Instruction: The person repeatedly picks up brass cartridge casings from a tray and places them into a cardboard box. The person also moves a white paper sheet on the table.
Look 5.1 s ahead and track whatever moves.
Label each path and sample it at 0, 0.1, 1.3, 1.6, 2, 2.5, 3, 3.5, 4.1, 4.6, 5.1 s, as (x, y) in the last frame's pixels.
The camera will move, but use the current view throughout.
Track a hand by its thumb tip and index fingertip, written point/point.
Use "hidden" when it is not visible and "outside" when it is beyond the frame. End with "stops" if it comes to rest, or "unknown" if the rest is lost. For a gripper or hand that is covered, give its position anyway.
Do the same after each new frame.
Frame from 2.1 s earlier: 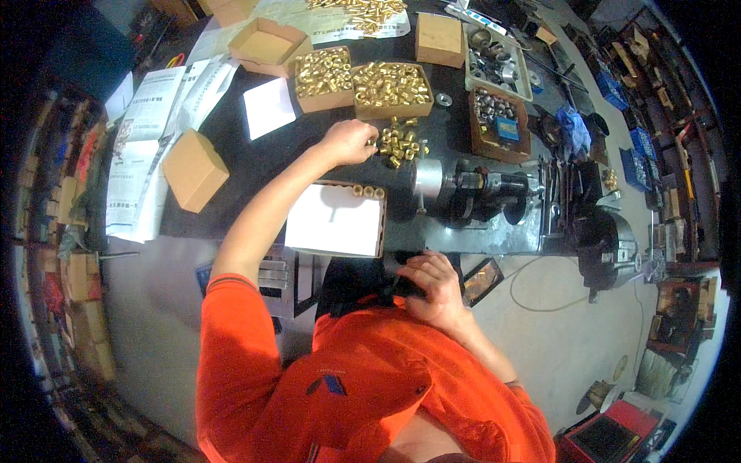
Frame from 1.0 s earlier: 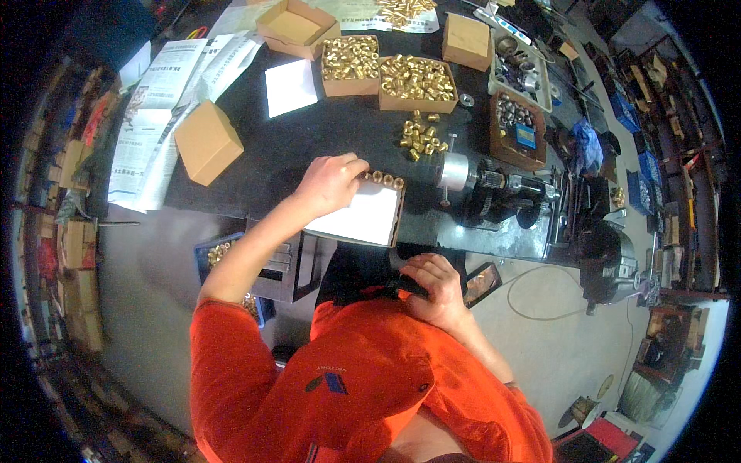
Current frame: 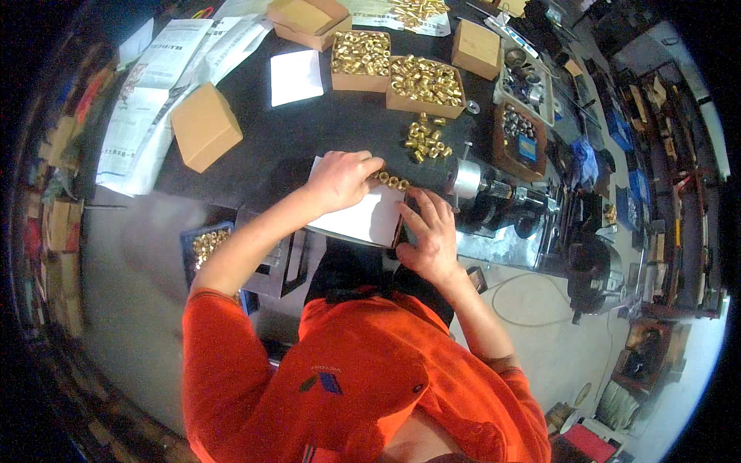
brass casing: hidden hidden hidden (407, 127) (390, 141) (357, 170) stops
left hand: (370, 181)/(376, 167) (370, 181)/(377, 167) (389, 132)/(388, 129) (387, 135)/(389, 131) (389, 135)/(392, 129) (352, 176)/(355, 166) (355, 176)/(360, 165) (356, 176)/(362, 163) (354, 177)/(362, 162) (395, 144)/(397, 131) (392, 132)/(394, 127)
right hand: (406, 243)/(402, 205) (407, 244)/(402, 206) (427, 293)/(427, 263) (412, 299)/(413, 272) (417, 296)/(418, 278) stops

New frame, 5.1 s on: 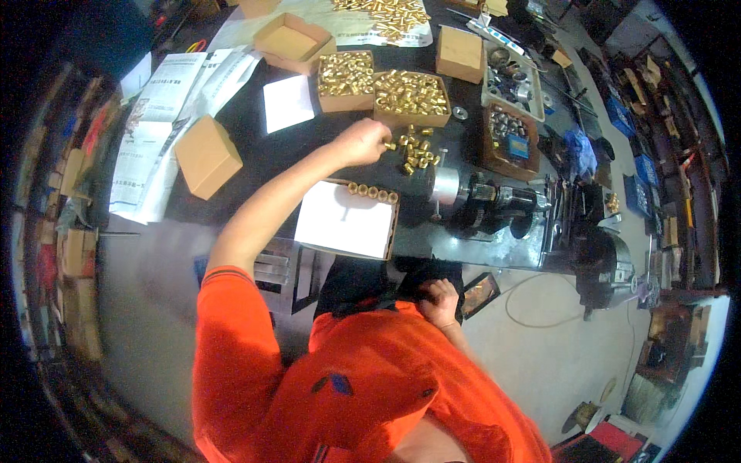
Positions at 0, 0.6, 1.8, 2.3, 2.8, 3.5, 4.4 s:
brass casing: (390, 146) (341, 184) stops
brass casing: hidden hidden hidden hidden (407, 133) (332, 183) (334, 184)
left hand: (384, 147)/(385, 142) (339, 190)/(341, 180) (344, 192)/(344, 181) (343, 163)/(346, 147) (403, 141)/(396, 135) (328, 189)/(332, 179) (350, 146)/(350, 138)

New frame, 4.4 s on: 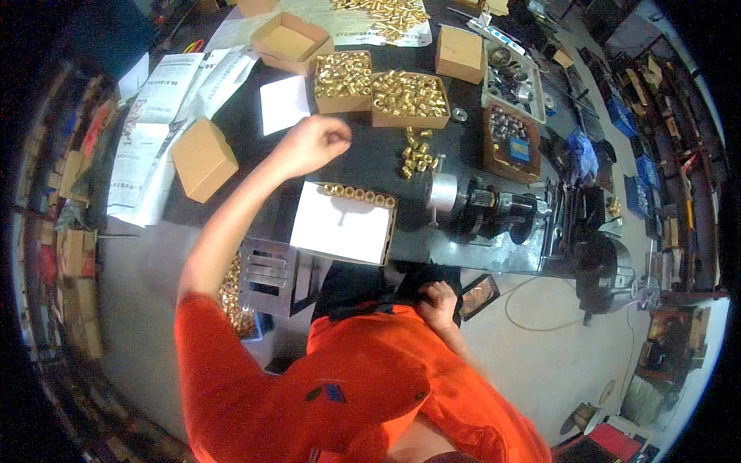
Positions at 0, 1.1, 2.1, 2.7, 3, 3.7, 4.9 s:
brass casing: hidden (353, 147) (319, 188) hidden hidden (316, 188) (316, 188)
brass casing: hidden hidden (405, 172) (405, 172) (376, 178) (303, 196) (310, 195)
left hand: (344, 150)/(345, 141) (350, 148)/(350, 141) (321, 193)/(318, 189) (396, 168)/(398, 162) (397, 174)/(401, 171) (306, 203)/(304, 195) (315, 201)/(308, 190)

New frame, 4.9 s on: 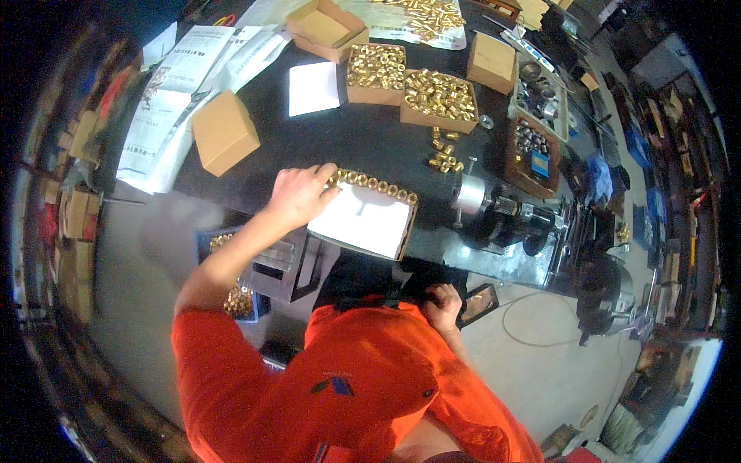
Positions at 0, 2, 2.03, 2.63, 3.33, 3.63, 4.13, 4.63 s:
brass casing: hidden hidden hidden hidden (388, 132) (346, 202) (355, 192) (355, 190)
left hand: (336, 188)/(330, 175) (343, 192)/(339, 181) (344, 191)/(339, 180) (401, 144)/(409, 139) (385, 142)/(387, 128) (348, 203)/(347, 194) (353, 204)/(350, 193) (352, 194)/(349, 183)

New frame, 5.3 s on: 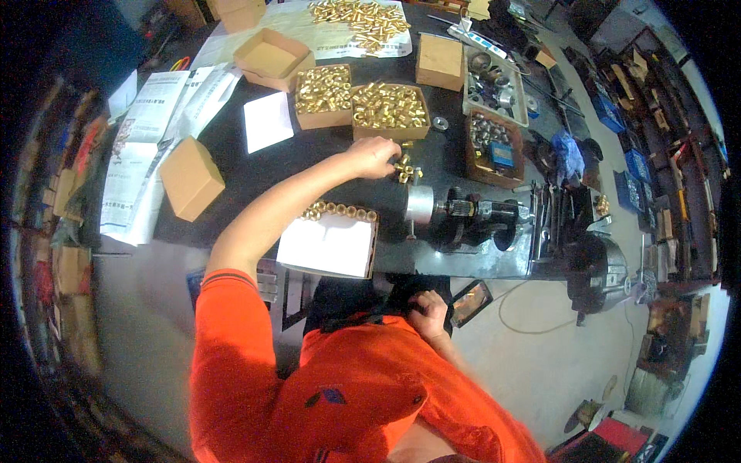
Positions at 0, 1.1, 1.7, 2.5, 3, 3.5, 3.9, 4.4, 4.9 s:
brass casing: (396, 162) (325, 182) (329, 216) (326, 215) (326, 215) (326, 215) (326, 215) (326, 215) hidden
brass casing: hidden hidden hidden hidden hidden hidden hidden (318, 162) (338, 219)
left hand: (387, 167)/(393, 160) (326, 187)/(326, 179) (325, 222)/(325, 209) (388, 171)/(391, 162) (406, 175)/(401, 167) (353, 166)/(356, 161) (336, 171)/(335, 167) (316, 168)/(311, 165) (336, 226)/(330, 221)

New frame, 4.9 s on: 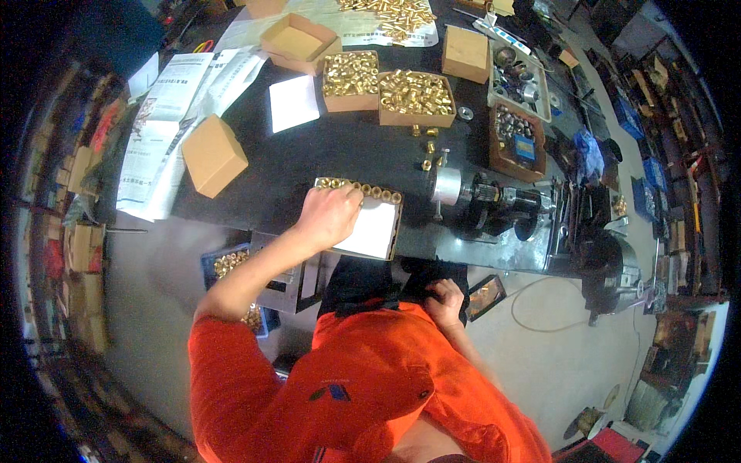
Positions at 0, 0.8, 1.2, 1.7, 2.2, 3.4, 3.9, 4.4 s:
brass casing: hidden (443, 160) (443, 160) (443, 160) (443, 160) hidden hidden (360, 212)
left hand: (357, 208)/(352, 203) (357, 206)/(354, 196) (355, 206)/(352, 196) (356, 202)/(354, 194) (351, 202)/(348, 188) (431, 170)/(431, 163) (430, 164)/(430, 159) (358, 215)/(357, 206)

